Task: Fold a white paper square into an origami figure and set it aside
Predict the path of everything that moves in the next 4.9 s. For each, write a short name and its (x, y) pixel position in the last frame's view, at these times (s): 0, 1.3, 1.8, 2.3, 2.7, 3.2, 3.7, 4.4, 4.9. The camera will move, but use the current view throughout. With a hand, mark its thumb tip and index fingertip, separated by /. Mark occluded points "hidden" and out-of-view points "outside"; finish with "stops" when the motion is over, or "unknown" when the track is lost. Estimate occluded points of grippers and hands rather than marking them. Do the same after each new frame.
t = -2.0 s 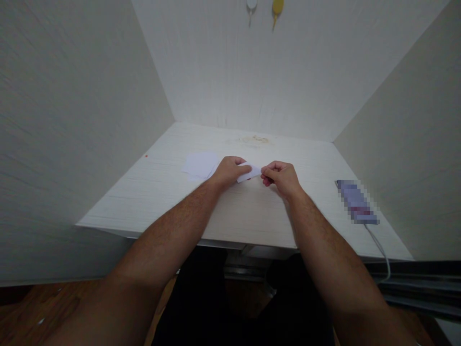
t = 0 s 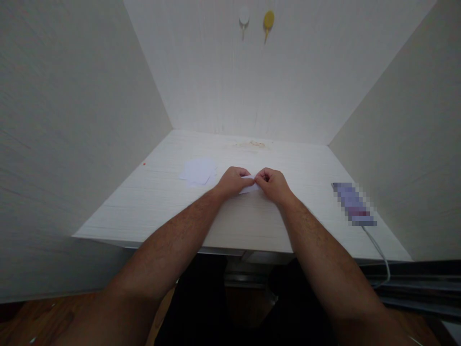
folded white paper: (250, 185) (245, 180) (248, 179) (250, 181) (251, 183) (251, 175) (252, 172) (256, 178) (253, 168)
left hand: (254, 181)/(251, 183) (245, 175)/(247, 171) (249, 172)/(249, 167) (251, 174)/(249, 170) (251, 175)/(250, 172) (257, 179)/(252, 175) (257, 182)/(252, 172) (256, 189)/(255, 182) (251, 174)/(252, 171)
right hand: (256, 178)/(257, 181) (255, 176)/(260, 178) (260, 179)/(252, 178) (254, 176)/(255, 174) (255, 177)/(257, 181) (259, 171)/(260, 176) (260, 171)/(260, 174) (262, 171)/(261, 175) (258, 169)/(261, 170)

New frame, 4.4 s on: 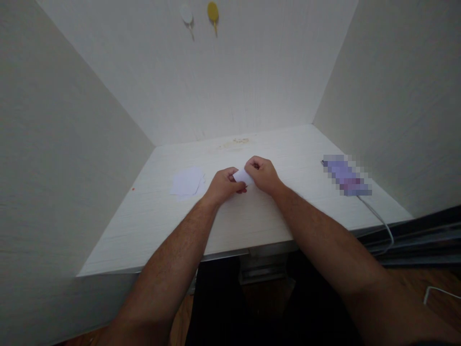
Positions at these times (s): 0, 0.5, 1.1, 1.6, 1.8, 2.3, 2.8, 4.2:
folded white paper: (243, 176) (237, 167) (242, 168) (240, 172) (243, 173) (239, 179) (240, 180) (236, 182)
left hand: (246, 186)/(243, 180) (237, 172)/(238, 170) (237, 172)/(235, 161) (236, 170)/(233, 171) (240, 174)/(236, 176) (234, 173)/(234, 177) stops
right hand: (246, 167)/(247, 171) (242, 167)/(246, 166) (245, 168)/(246, 168) (242, 169)/(246, 171) (241, 172)/(241, 171) (240, 173)/(236, 168) (241, 173)/(236, 170) (243, 177)/(238, 174)

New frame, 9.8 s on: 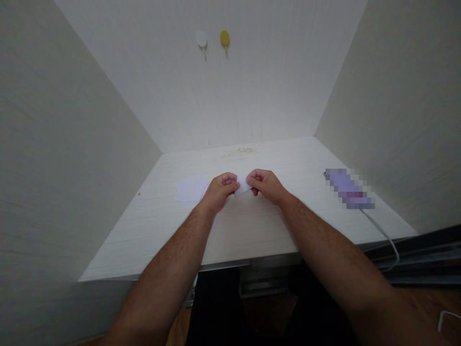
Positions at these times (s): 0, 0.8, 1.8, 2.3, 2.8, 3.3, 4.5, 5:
left hand: (241, 185)/(237, 181) (244, 183)/(240, 186) (241, 179)/(243, 187) (242, 182)/(240, 183) (241, 181)/(242, 179) (248, 183)/(247, 177) (245, 181)/(247, 176) (246, 180)/(244, 173)

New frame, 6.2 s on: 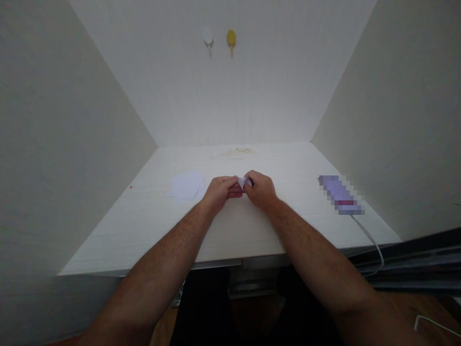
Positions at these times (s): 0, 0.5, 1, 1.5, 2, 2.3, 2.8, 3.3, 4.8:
folded white paper: (243, 182) (240, 176) (242, 174) (241, 175) (240, 175) (241, 174) (240, 173) (239, 172) (238, 179)
left hand: (240, 176)/(241, 183) (237, 175)/(236, 179) (239, 178)/(236, 178) (239, 177)/(236, 178) (238, 178)/(234, 174) (239, 177)/(236, 173) (238, 174)/(236, 173) (237, 173)/(234, 172) (239, 177)/(236, 181)
right hand: (246, 182)/(244, 183) (247, 180)/(243, 179) (243, 179)/(240, 180) (239, 183)/(237, 181) (239, 179)/(239, 179) (242, 178)/(243, 182) (242, 177)/(240, 173) stops

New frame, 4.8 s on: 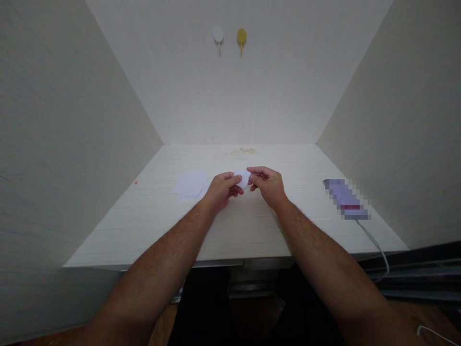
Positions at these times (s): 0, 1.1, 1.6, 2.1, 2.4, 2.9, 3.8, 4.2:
right hand: (248, 176)/(247, 171) (247, 178)/(248, 175) (245, 180)/(248, 183) (244, 183)/(247, 187) (246, 183)/(248, 187) (249, 181)/(251, 185) (249, 180)/(251, 184) (250, 177)/(252, 181)

